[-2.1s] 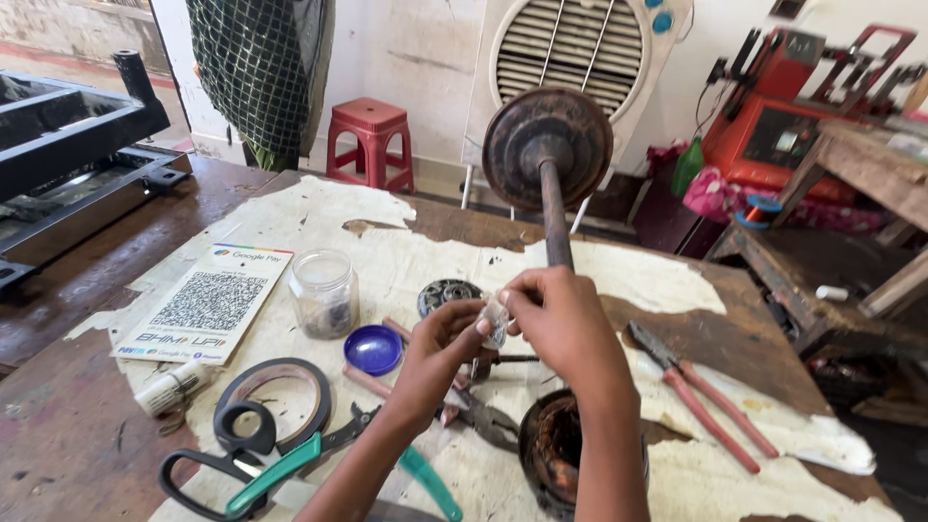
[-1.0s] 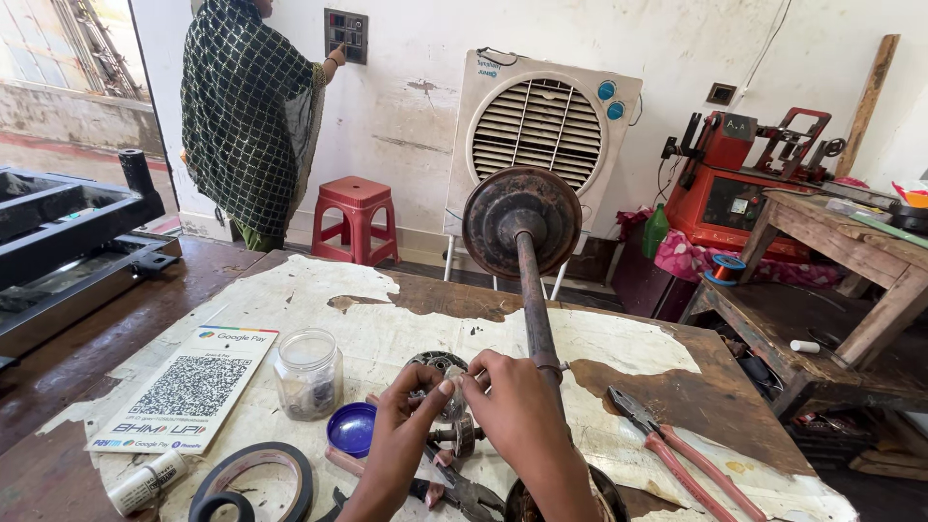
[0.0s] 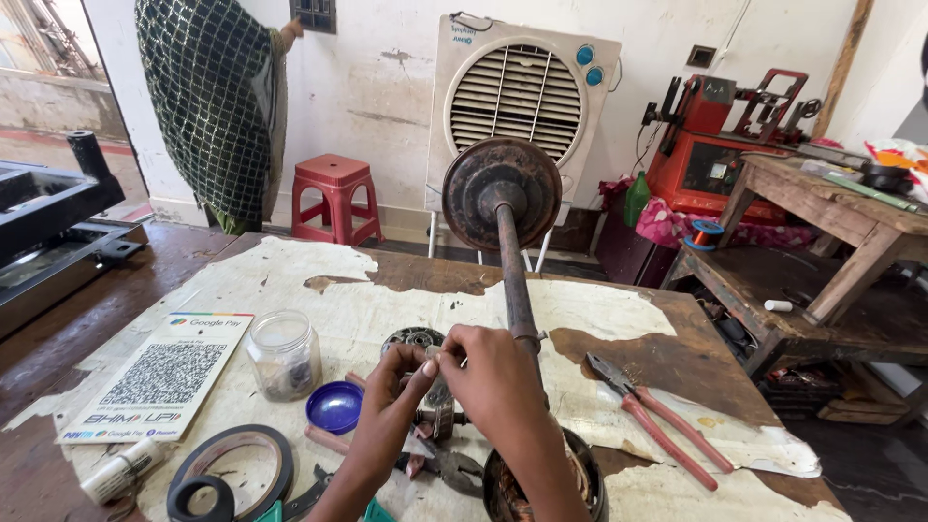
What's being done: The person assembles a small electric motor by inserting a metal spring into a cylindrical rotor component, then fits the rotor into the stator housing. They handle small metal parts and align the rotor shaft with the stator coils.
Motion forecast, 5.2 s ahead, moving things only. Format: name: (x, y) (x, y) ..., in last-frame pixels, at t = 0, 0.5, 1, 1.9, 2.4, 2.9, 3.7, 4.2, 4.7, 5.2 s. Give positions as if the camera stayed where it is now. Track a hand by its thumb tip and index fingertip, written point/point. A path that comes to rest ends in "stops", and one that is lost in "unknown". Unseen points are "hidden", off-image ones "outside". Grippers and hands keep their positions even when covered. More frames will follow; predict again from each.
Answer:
left hand: (431, 362)/(433, 363) (434, 373)/(439, 366) (426, 364)/(428, 360) (421, 355)/(425, 355) (421, 359)/(431, 369) (419, 358)/(430, 377) (413, 350)/(422, 374) (424, 353)/(432, 369) stops
right hand: (444, 358)/(449, 360) (452, 362)/(460, 363) (434, 366)/(449, 370) (444, 360)/(443, 355) (438, 359)/(440, 347) (447, 362)/(434, 346) (431, 377)/(437, 372) (434, 376)/(443, 369) (428, 398)/(437, 382) (430, 394)/(438, 385)

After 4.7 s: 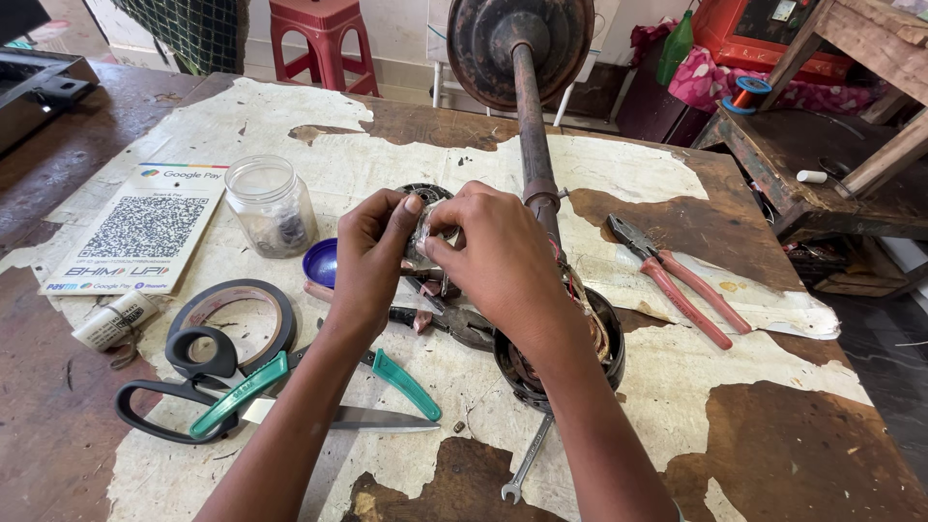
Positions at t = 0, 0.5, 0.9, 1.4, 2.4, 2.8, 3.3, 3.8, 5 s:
left hand: (416, 200)/(425, 222) (418, 202)/(428, 222) (425, 203)/(432, 223) (423, 204)/(432, 225) (429, 208)/(439, 229) (431, 206)/(447, 225) (430, 211)/(438, 221) (434, 210)/(437, 221) (437, 219)/(445, 221)
right hand: (425, 251)/(434, 235) (427, 246)/(437, 238) (429, 241)/(446, 246) (438, 240)/(457, 244) (440, 228)/(460, 228) (440, 221)/(455, 219) (446, 229)/(453, 218) (451, 231)/(453, 221) (455, 232)/(464, 230)

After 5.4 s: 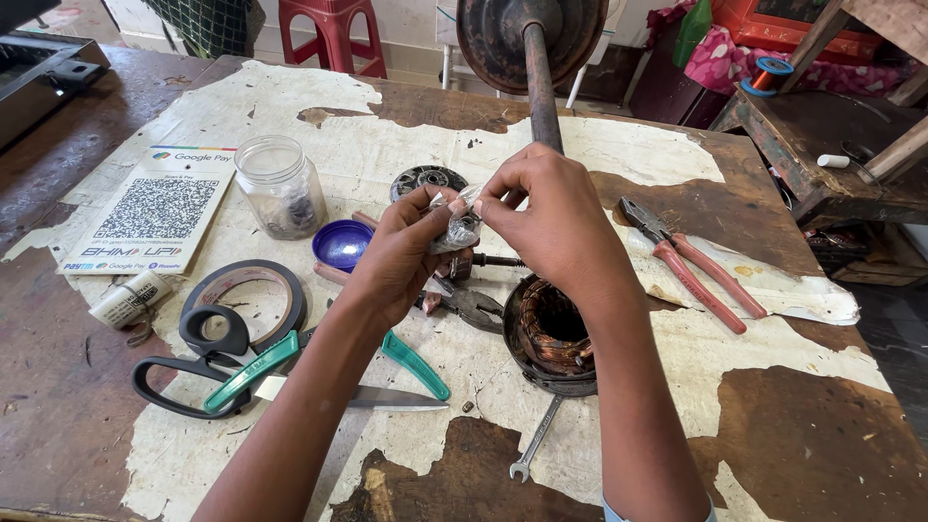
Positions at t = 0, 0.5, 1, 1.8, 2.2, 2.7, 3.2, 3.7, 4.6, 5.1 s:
small clear plastic bag of parts: (455, 225) (456, 223) (454, 227) (446, 215) (417, 199) (285, 191) (299, 209) (293, 225) (280, 259) (280, 259)
small metal ring washer: hidden hidden hidden (511, 185) (538, 196) (547, 186) (543, 183) (540, 181) (508, 184) (495, 198)
left hand: (457, 199)/(461, 203) (453, 197)/(462, 206) (454, 200)/(463, 208) (444, 189)/(453, 190) (435, 197)/(423, 184) (309, 179)/(295, 175) (300, 232)/(290, 223) (305, 250)/(283, 241) (490, 285)/(475, 225) (489, 275)/(458, 240)
right hand: (477, 206)/(489, 202) (473, 211)/(477, 200) (473, 219)/(480, 218) (511, 179)/(515, 174) (543, 204)/(538, 188) (549, 186)/(553, 183) (547, 181)/(548, 177) (541, 184)/(541, 175) (504, 194)/(509, 178) (492, 203)/(498, 193)

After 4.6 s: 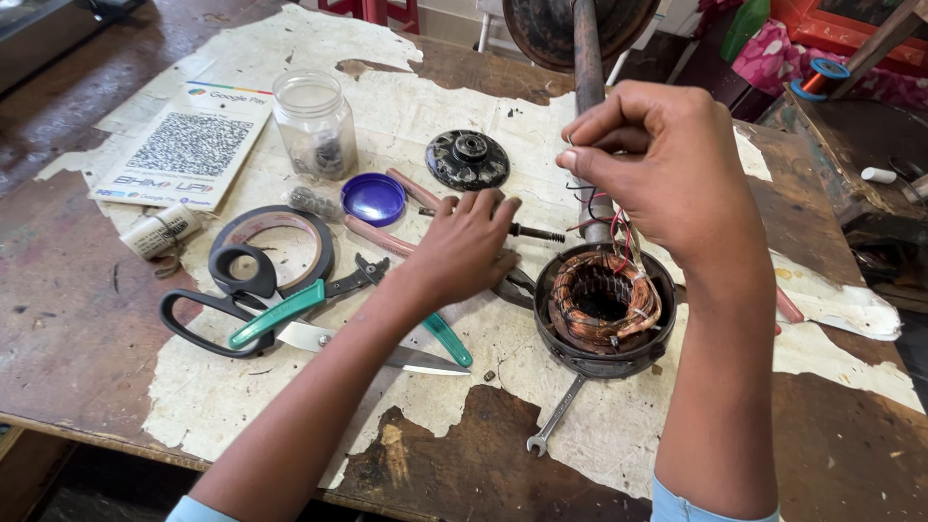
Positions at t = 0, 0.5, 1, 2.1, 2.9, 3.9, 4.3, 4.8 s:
small metal ring washer: (570, 145) (554, 159) (530, 161) (506, 145) (500, 159) stops
metal rotor with shaft: (493, 226) (503, 219) (427, 140) (445, 148) (467, 166) stops
left hand: (523, 256)/(515, 193) (523, 246)/(495, 207) (386, 126)/(438, 125) (402, 142)/(470, 121) (432, 162)/(500, 154) (434, 164)/(508, 157) stops
right hand: (565, 155)/(573, 139) (550, 163)/(558, 154) (527, 170)/(537, 160) (504, 159)/(516, 149) (495, 178)/(493, 142) (496, 177)/(499, 135) (497, 187)/(502, 143) (501, 178)/(499, 143)

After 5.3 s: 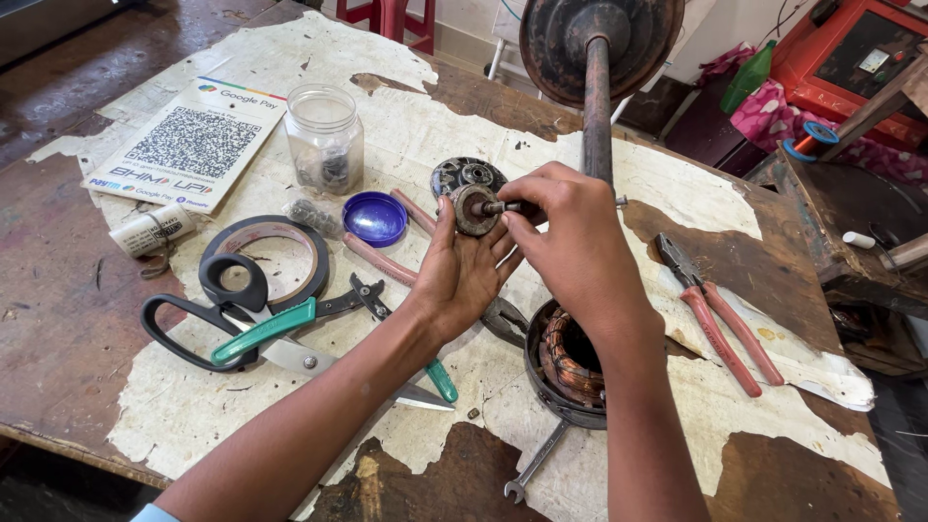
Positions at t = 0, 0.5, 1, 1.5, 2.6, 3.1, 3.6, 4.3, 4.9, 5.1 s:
small metal ring washer: (502, 207) (493, 210) (510, 206) (516, 207) (525, 178) (536, 179) (508, 208) (506, 213) (504, 216) hidden
metal rotor with shaft: (476, 210) (474, 209) (466, 207) (467, 208) (493, 208) (487, 212) (494, 214) stops
left hand: (437, 196)/(512, 194) (439, 192)/(514, 200) (432, 195)/(504, 200) (433, 194)/(504, 195) (528, 234)/(483, 180) (523, 235)/(476, 184) (527, 241)/(480, 185) (530, 245)/(486, 191) (528, 246)/(483, 192) (523, 243)/(483, 190)
right hand: (506, 217)/(502, 193) (500, 221)/(499, 195) (509, 216)/(509, 195) (513, 217)/(512, 192) (522, 191)/(533, 162) (530, 184)/(535, 157) (514, 211)/(522, 187) (509, 215)/(520, 189) (500, 221)/(516, 196) (490, 227)/(512, 183)

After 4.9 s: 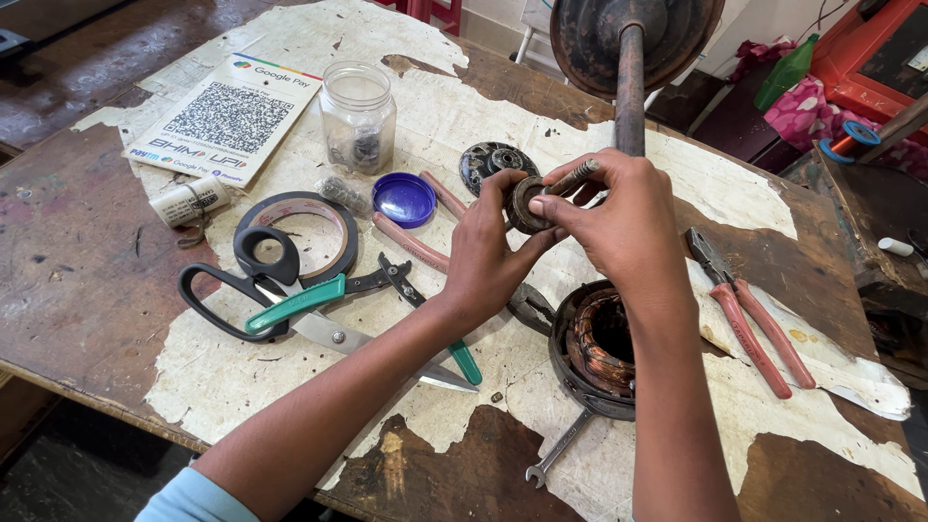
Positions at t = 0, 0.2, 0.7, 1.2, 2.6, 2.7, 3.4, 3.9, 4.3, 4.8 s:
metal rotor with shaft: (532, 204) (532, 201) (529, 203) (536, 204) (521, 205) (513, 209) (466, 216) (463, 227) stops
clear plastic jar: (358, 119) (358, 119) (358, 119) (358, 119) (358, 119) (358, 119) (358, 119) (360, 116) (458, 108) (524, 147)
left hand: (562, 234)/(518, 177) (557, 230)/(519, 175) (559, 234)/(517, 179) (563, 232)/(518, 176) (521, 234)/(508, 181) (503, 228)/(504, 175) (472, 220)/(458, 171) (380, 137)/(364, 92) (473, 154)/(465, 145) (512, 203)/(506, 100)
right hand: (536, 206)/(553, 181) (526, 212)/(550, 168) (532, 207)/(547, 186) (559, 200)/(567, 188) (562, 211)/(569, 200) (551, 222)/(555, 211) (502, 241)/(510, 211) (501, 246)/(513, 181) (532, 193)/(530, 142) (563, 170)/(564, 141)

